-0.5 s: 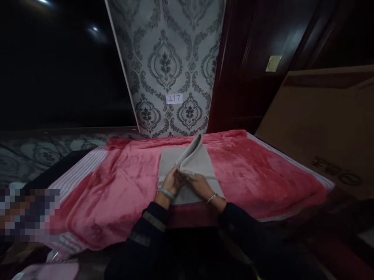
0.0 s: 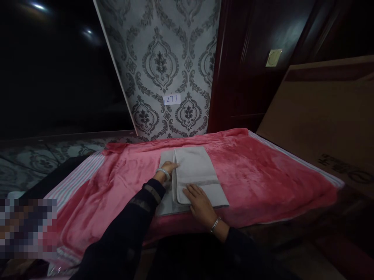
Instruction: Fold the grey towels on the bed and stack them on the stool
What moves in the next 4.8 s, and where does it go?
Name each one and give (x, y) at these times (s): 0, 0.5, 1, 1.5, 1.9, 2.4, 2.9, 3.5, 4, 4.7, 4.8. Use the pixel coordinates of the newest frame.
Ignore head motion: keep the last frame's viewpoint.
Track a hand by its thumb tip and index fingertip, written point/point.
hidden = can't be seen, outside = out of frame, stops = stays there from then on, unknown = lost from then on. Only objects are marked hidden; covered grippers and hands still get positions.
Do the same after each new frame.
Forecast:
right hand: (194, 206)/(182, 190) (189, 206)/(178, 195) (189, 207)/(178, 196) (194, 205)/(179, 198) (192, 207)/(178, 200) (188, 204)/(181, 194) (190, 204)/(181, 188) (192, 205)/(182, 188) (189, 207)/(178, 193) (180, 205)/(169, 191) (180, 205)/(169, 191)

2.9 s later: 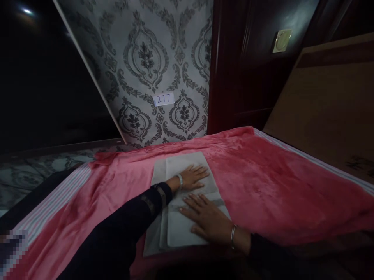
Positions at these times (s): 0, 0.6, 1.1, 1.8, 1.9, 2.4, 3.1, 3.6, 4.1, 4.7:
left hand: (204, 187)/(209, 175) (197, 158)/(200, 156) (205, 204)/(213, 193) (185, 164)/(188, 159) (183, 162)/(186, 158) (207, 185)/(213, 176) (202, 160)/(203, 155) (194, 190)/(199, 181) (183, 168)/(185, 161) (191, 188)/(195, 178)
right hand: (190, 234)/(179, 211) (193, 235)/(179, 211) (188, 242)/(175, 219) (177, 238)/(164, 217) (177, 238)/(164, 217) (184, 246)/(168, 219) (187, 247)/(171, 220) (176, 244)/(164, 221) (174, 245)/(161, 222) (171, 242)/(161, 221)

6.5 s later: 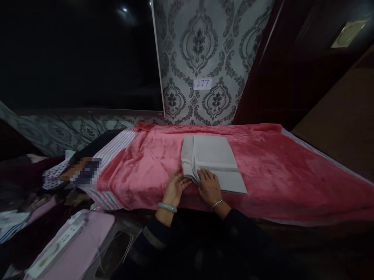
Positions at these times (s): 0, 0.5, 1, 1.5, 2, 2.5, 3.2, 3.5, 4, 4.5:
grey towel: (212, 162) (207, 159) (266, 158) (208, 169) (210, 166) stops
left hand: (181, 175)/(180, 170) (196, 167)/(189, 157) (188, 156)/(186, 150) (181, 153)/(178, 156) (180, 148)/(177, 148) (179, 139)/(176, 134) (208, 150)/(202, 144) (189, 149)/(185, 144) (216, 151)/(215, 145) (191, 150)/(188, 145)
right hand: (201, 185)/(196, 171) (233, 163)/(222, 160) (328, 138)/(328, 126) (234, 159)/(233, 161) (234, 152)/(235, 154) (239, 145)/(238, 143) (214, 150)/(215, 146) (214, 151)/(214, 146) (219, 151)/(217, 145) (219, 153)/(217, 147)

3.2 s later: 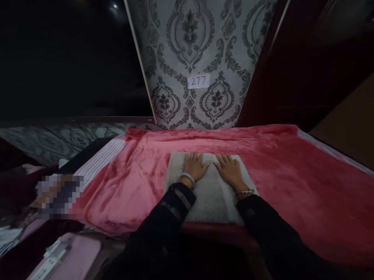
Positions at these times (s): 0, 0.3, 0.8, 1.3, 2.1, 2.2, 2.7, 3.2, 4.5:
left hand: (208, 163)/(201, 154) (185, 161)/(181, 155) (219, 164)/(216, 155) (188, 162)/(185, 156) (222, 204)/(213, 185) (211, 202)/(201, 183) (177, 194)/(176, 184) (211, 167)/(207, 158) unknown
right hand: (216, 163)/(216, 156) (216, 163)/(216, 156) (222, 164)/(219, 155) (222, 166)/(219, 157) (226, 189)/(222, 177) (226, 189)/(223, 177) (228, 181)/(223, 170) (216, 166)/(213, 158) (245, 177)/(243, 170)

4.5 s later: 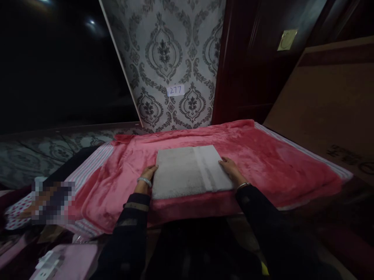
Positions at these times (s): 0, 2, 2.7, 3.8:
grey towel: (190, 170) (186, 163) (187, 173) (188, 177)
right hand: (218, 162)/(217, 158) (207, 187)/(208, 181) (199, 190)/(202, 185) (225, 172)/(211, 178)

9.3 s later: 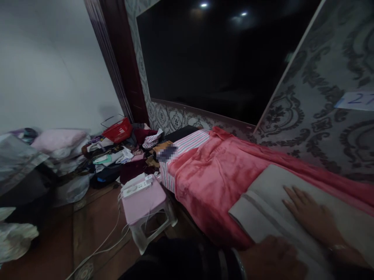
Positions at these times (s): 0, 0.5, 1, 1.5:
grey towel: (298, 226) (298, 226) (308, 223) (311, 225)
left hand: outside/(293, 271) (281, 250)/(286, 234) (246, 211)/(247, 198) unknown
right hand: (288, 203)/(282, 189) (292, 225)/(289, 207) outside outside

